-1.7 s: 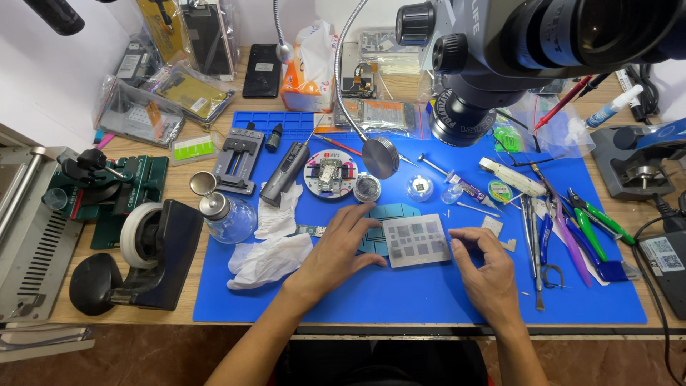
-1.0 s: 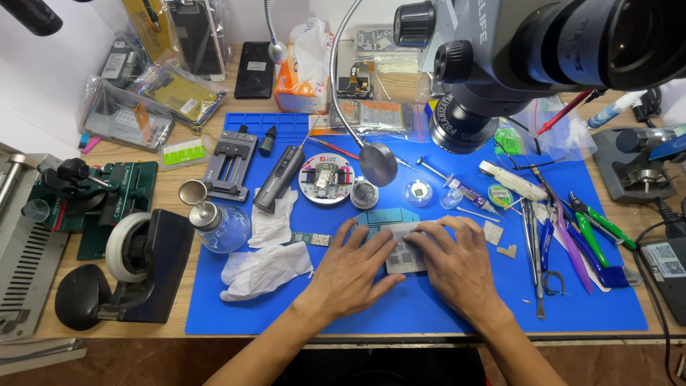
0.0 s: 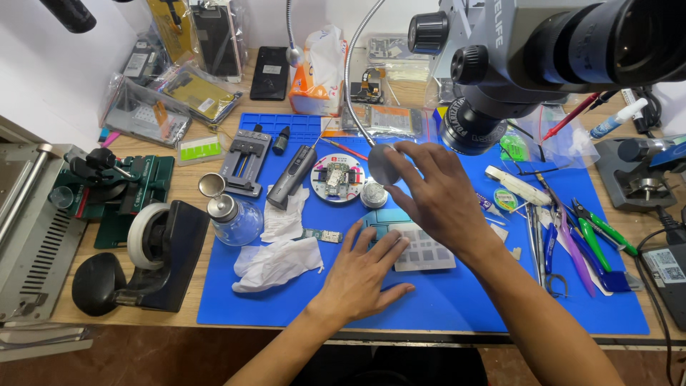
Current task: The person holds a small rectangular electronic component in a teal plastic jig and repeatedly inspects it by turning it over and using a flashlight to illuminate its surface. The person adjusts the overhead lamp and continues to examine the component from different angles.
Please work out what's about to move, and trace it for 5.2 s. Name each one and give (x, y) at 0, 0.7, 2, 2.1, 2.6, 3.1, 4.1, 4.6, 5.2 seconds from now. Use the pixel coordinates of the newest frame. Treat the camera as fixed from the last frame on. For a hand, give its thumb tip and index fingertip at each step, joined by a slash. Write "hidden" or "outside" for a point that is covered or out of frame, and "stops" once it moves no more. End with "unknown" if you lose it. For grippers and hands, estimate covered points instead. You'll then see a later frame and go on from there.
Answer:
metal reballing stencil: (421, 247) (417, 247) (417, 247) (417, 247) (416, 252) (421, 252) (416, 241) (429, 223) (408, 239)
teal plastic jig: (386, 221) (386, 221) (394, 226) (394, 225) (392, 229) (391, 241) (381, 232) (392, 208) (372, 222)
left hand: (416, 291)/(407, 244) (416, 291)/(405, 246) (400, 245)/(369, 221) (400, 246)/(369, 220) (399, 252)/(376, 222) (405, 259)/(398, 244) (398, 241)/(390, 220) (413, 218)/(402, 198) (392, 225)/(378, 215)
right hand: (389, 189)/(389, 155) (419, 213)/(421, 188) (409, 238)/(425, 224) (409, 239)/(425, 225) (409, 244)/(421, 225) (413, 249)/(424, 225) (404, 237)/(406, 227) (420, 217)/(428, 215) (402, 232)/(408, 226)

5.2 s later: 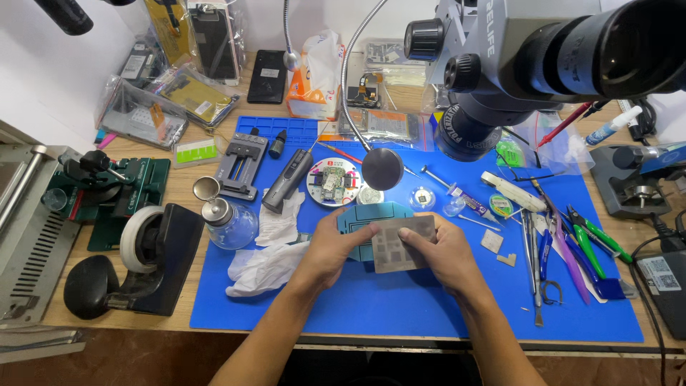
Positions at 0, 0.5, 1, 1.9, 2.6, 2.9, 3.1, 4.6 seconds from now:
metal reballing stencil: (404, 243) (378, 224) (392, 230) (403, 265) stops
teal plastic jig: (368, 226) (343, 209) (354, 212) (371, 259) (369, 260) (375, 252) (381, 243) (384, 242)
round-headed gooseneck lamp: (382, 169) (382, 169) (382, 169) (382, 169) (382, 169) (382, 169) (382, 169) (378, 154)
left hand: (388, 229)/(374, 219) (363, 213)/(349, 200) (377, 218)/(362, 208) (387, 269)/(380, 263) (385, 260)/(377, 234) (382, 259)/(383, 231) (381, 258)/(380, 231) (375, 266)/(381, 256)
right hand: (398, 237)/(405, 230) (373, 211)/(382, 216) (389, 220)/(398, 224) (400, 262)/(399, 243) (397, 259)/(397, 242) (396, 260)/(411, 243) (396, 259)/(414, 233) (367, 181)/(377, 124)

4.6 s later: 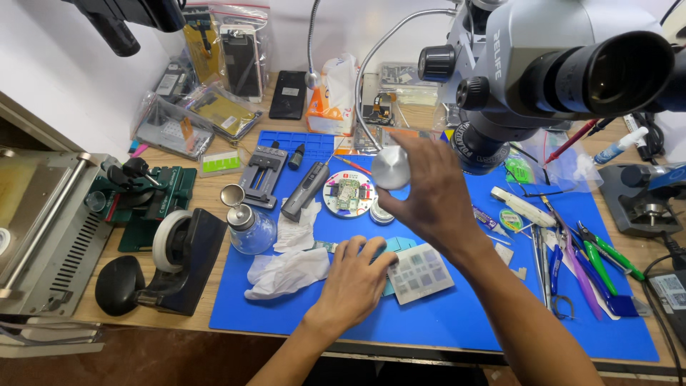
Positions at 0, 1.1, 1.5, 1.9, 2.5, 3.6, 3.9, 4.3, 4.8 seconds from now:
metal reballing stencil: (418, 273) (416, 275) (420, 272) (417, 276) (417, 273) (403, 255) (392, 246) (390, 246) (396, 244)
teal plastic jig: (396, 253) (396, 253) (387, 258) (391, 255) (388, 251) (372, 234) (358, 226) stops
round-headed gooseneck lamp: (391, 167) (371, 153) stops
left hand: (386, 276)/(393, 266) (386, 278)/(392, 264) (391, 302)/(393, 263) (382, 299)/(401, 261) (380, 290)/(400, 257) (387, 248)/(389, 229) (377, 239)/(367, 215) (376, 241)/(367, 228) (378, 241)/(366, 218)
right hand: (381, 192)/(392, 140) (351, 185)/(376, 126) (446, 236)/(448, 221) (421, 267)/(432, 232) (412, 257)/(409, 252) (405, 241)/(403, 230) (398, 243)/(406, 223) (399, 246)/(409, 238) (406, 240)/(414, 230)

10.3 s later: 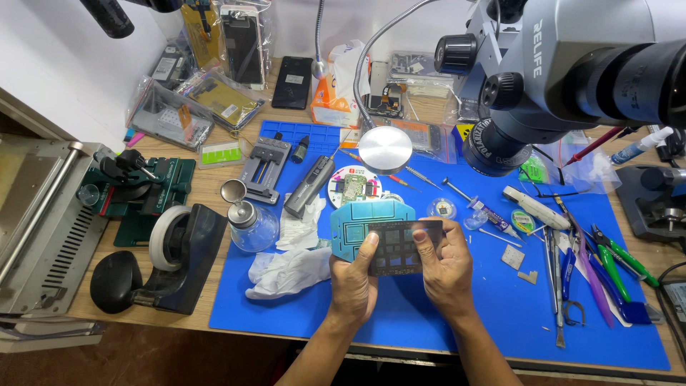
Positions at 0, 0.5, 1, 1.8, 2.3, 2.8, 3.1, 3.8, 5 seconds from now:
metal reballing stencil: (403, 248) (403, 248) (403, 249) (400, 254) (403, 255) (401, 257) (402, 254) (400, 249) (421, 276)
teal plastic jig: (364, 226) (364, 227) (364, 227) (368, 231) (371, 231) (369, 232) (368, 231) (364, 228) (379, 285)
left hand: (377, 241)/(370, 217) (377, 241)/(370, 219) (375, 241)/(372, 219) (384, 245)/(376, 229) (386, 246)/(381, 230) (386, 247)/(379, 230) (384, 245)/(379, 229) (381, 242)/(374, 226) (379, 271)/(396, 251)
right hand: (420, 239)/(423, 231) (418, 239)/(423, 231) (418, 240)/(423, 231) (395, 244)/(408, 224) (400, 242)/(414, 226) (398, 243)/(409, 229) (398, 238)/(406, 227) (396, 238)/(406, 221) (408, 275)/(405, 254)

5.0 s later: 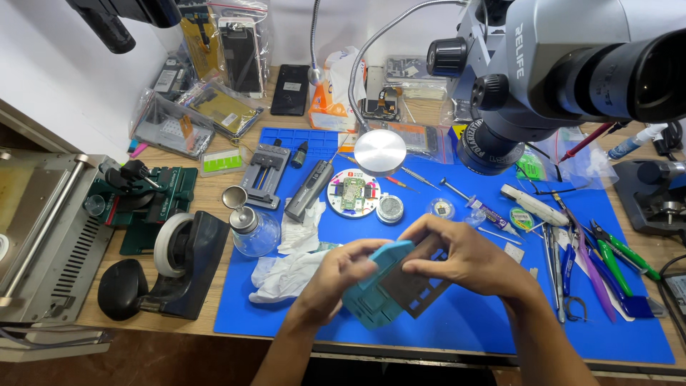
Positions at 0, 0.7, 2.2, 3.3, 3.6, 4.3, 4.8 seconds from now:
metal reballing stencil: (418, 276) (405, 221) stops
teal plastic jig: (377, 285) (388, 257) (382, 252) stops
left hand: (376, 271)/(394, 251) (395, 246)/(398, 234) (385, 227)/(391, 233) (381, 235)/(389, 234) (385, 232)/(390, 236) (389, 237)/(389, 237) (390, 236)/(389, 236)
right hand: (406, 275)/(402, 254) (404, 244)/(403, 226) (395, 229)/(415, 231) (390, 228)/(413, 230) (394, 235)/(418, 237) (393, 235)/(416, 233) (400, 232)/(414, 235)

